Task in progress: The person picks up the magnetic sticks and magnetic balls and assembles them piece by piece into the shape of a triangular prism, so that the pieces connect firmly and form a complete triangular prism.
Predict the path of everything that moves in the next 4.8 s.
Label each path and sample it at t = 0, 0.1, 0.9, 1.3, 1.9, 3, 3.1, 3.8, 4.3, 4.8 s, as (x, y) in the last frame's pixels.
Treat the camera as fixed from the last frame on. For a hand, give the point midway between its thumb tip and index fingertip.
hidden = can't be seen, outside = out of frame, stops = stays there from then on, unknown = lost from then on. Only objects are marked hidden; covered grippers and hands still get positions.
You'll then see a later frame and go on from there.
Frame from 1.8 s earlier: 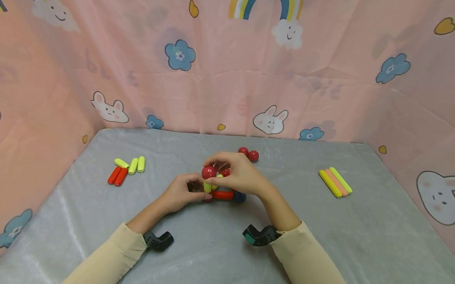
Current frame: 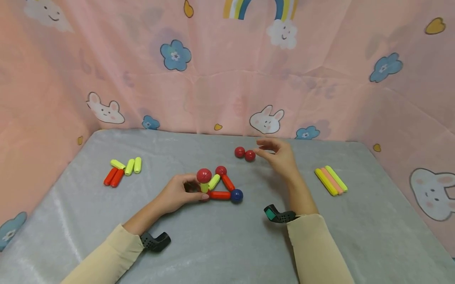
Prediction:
magnetic stick-and-ball triangle frame: (220, 189) (220, 190) (220, 189) (220, 189) (220, 189) (214, 174) (214, 174) (216, 177) (216, 177) (216, 185)
red magnetic ball: (204, 175) (204, 175) (204, 175) (204, 175) (204, 175) (195, 168) stops
short yellow-green magnetic stick: (138, 165) (138, 165) (138, 165) (138, 161) (140, 158) (235, 193) (237, 188) (230, 181) stops
left hand: (214, 192) (213, 192) (196, 179) (152, 157) (150, 155) (244, 191) (245, 187) (240, 180) stops
right hand: (261, 146) (260, 148) (262, 153) (259, 156) (242, 191) (235, 188) stops

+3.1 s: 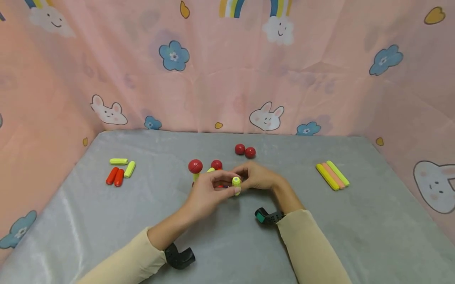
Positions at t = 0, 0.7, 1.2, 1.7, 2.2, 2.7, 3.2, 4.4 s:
magnetic stick-and-ball triangle frame: (215, 172) (216, 175) (217, 175) (217, 183) stops
short yellow-green magnetic stick: (236, 185) (230, 178) stops
left hand: (244, 183) (239, 176) (239, 178) (239, 177) (197, 159) (207, 188) stops
right hand: (236, 186) (236, 187) (236, 187) (236, 186) (236, 187) (237, 185) (257, 149) (248, 147)

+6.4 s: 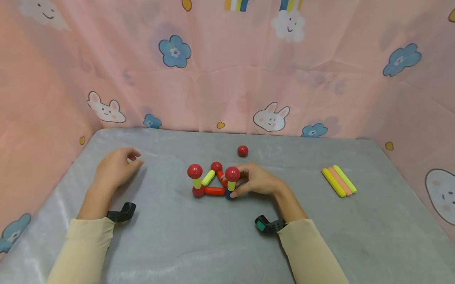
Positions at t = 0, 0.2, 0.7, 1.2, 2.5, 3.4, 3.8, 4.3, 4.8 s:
short yellow-green magnetic stick: (127, 170) (127, 170) (127, 168) (198, 165) (213, 176) (219, 177) (218, 176) stops
long yellow magnetic stick: (333, 182) (333, 182) (333, 182) (333, 182) (333, 182) (315, 184) (225, 192) (210, 189) (220, 186)
left hand: (152, 159) (144, 165) (136, 168) (208, 165) (213, 179) (211, 192) (211, 185) (213, 187) (219, 185)
right hand: (234, 188) (233, 187) (236, 186) (235, 177) (271, 151) (313, 178) (234, 188) (221, 186) (251, 168)

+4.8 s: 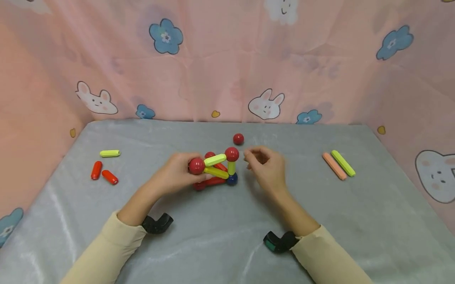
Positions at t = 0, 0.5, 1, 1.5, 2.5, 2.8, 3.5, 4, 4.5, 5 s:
magnetic stick-and-ball triangle frame: (215, 176) (217, 177) (218, 180) (219, 181) (222, 184) (224, 184) (219, 179) (217, 177) (221, 176) (220, 172)
red magnetic ball: (196, 166) (199, 168) (204, 171) (206, 174) (214, 181) (228, 181) (230, 179) (231, 175) (243, 169) (239, 166)
short yellow-green magnetic stick: (231, 167) (235, 172) (238, 173) (238, 173) (236, 168) (233, 165) (226, 160) (221, 156) (220, 155) (222, 151)
red magnetic ball: (232, 154) (236, 158) (240, 162) (242, 163) (238, 156) (234, 149) (232, 148) (220, 145) (221, 143) (223, 139)
short yellow-green magnetic stick: (215, 159) (218, 163) (222, 166) (225, 168) (227, 167) (231, 164) (231, 162) (226, 158) (231, 154) (231, 151)
long yellow magnetic stick: (216, 172) (220, 175) (222, 176) (224, 177) (228, 177) hidden hidden hidden (229, 164) (227, 161)
left hand: (215, 174) (221, 174) (224, 177) (224, 180) (228, 186) (238, 185) (213, 178) (212, 181) (217, 186) (214, 180)
right hand: (247, 155) (235, 178) (236, 177) (237, 176) (245, 169) (243, 164) (235, 193) (230, 187) (236, 174) (234, 176)

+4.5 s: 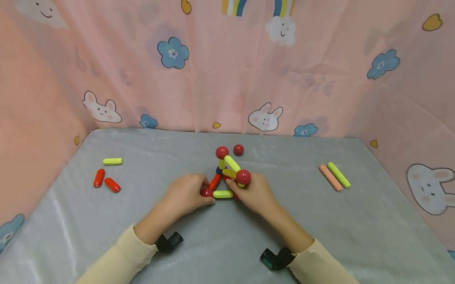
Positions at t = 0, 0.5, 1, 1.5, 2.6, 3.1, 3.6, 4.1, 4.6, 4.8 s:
short red magnetic stick: (112, 185) (112, 185) (112, 185) (112, 185) (203, 172) (204, 177) stops
red magnetic ball: (238, 150) (238, 150) (238, 150) (238, 150) (238, 150) (238, 150) (238, 150) (238, 150) (240, 146) (246, 129)
left hand: (218, 194) (215, 188) (214, 188) (148, 166) (211, 174) (214, 180) stops
right hand: (236, 182) (235, 185) (234, 182) (232, 183) (234, 184) (233, 180) (242, 168) (252, 151) (244, 144) (249, 129)

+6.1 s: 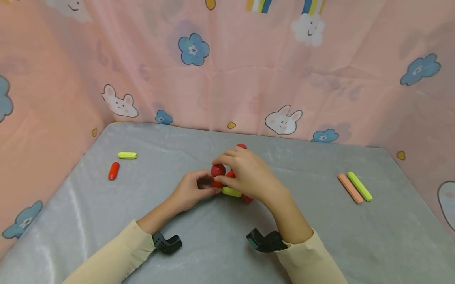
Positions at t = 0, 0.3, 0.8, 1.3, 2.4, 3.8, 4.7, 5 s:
magnetic stick-and-ball triangle frame: (230, 187) (233, 184) (234, 183) (235, 184) (234, 181) (236, 183) (240, 186) (240, 181)
red magnetic ball: (256, 178) (256, 178) (256, 178) (256, 178) (256, 178) (259, 176) (264, 168) (261, 161)
short yellow-green magnetic stick: (238, 161) (238, 161) (238, 161) (238, 161) (238, 161) (239, 160) (230, 166) (225, 165)
red magnetic ball: (241, 147) (241, 147) (241, 147) (241, 147) (241, 147) (242, 149) (231, 154) (227, 153)
short red magnetic stick: (217, 182) (216, 183) (218, 185) (218, 184) (217, 185) (218, 186) (234, 198) (238, 194)
red magnetic ball: (218, 170) (218, 173) (218, 173) (218, 173) (218, 173) (218, 175) (237, 189) (241, 185)
long peach magnetic stick: (350, 189) (350, 189) (350, 189) (345, 180) (233, 189) (236, 186) (251, 187) (252, 182)
left hand: (227, 184) (226, 184) (225, 187) (228, 188) (228, 187) (229, 188) (216, 196) (235, 173)
right hand: (221, 173) (231, 162) (270, 154) (351, 181) (245, 200) (280, 181) (264, 188) (262, 181)

